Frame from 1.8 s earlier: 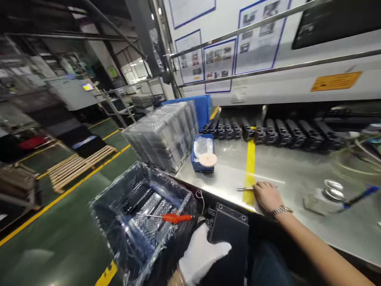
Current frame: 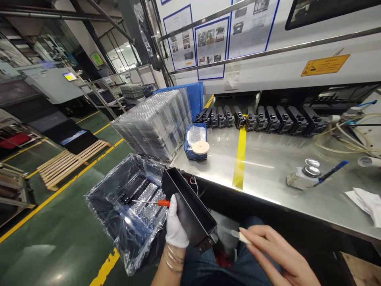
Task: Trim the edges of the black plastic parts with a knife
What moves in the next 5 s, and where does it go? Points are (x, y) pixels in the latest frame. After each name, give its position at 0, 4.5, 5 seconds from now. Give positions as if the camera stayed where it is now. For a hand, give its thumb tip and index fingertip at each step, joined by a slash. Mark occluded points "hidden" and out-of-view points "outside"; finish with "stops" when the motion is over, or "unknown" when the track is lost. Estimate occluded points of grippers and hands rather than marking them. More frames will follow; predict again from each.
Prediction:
black plastic housing: (189, 208) hidden (209, 232)
small knife with pale handle: (240, 236) (225, 216) (223, 215)
right hand: (251, 249)/(235, 236) (235, 226)/(223, 216) (236, 221)/(223, 214)

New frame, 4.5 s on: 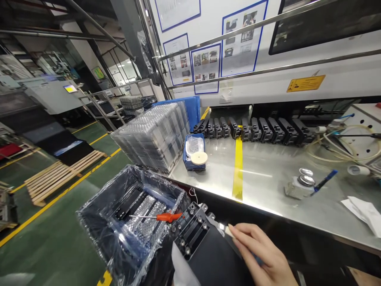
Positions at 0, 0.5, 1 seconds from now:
right hand: (237, 240)/(224, 230) (238, 235)/(225, 227) (242, 234)/(230, 225)

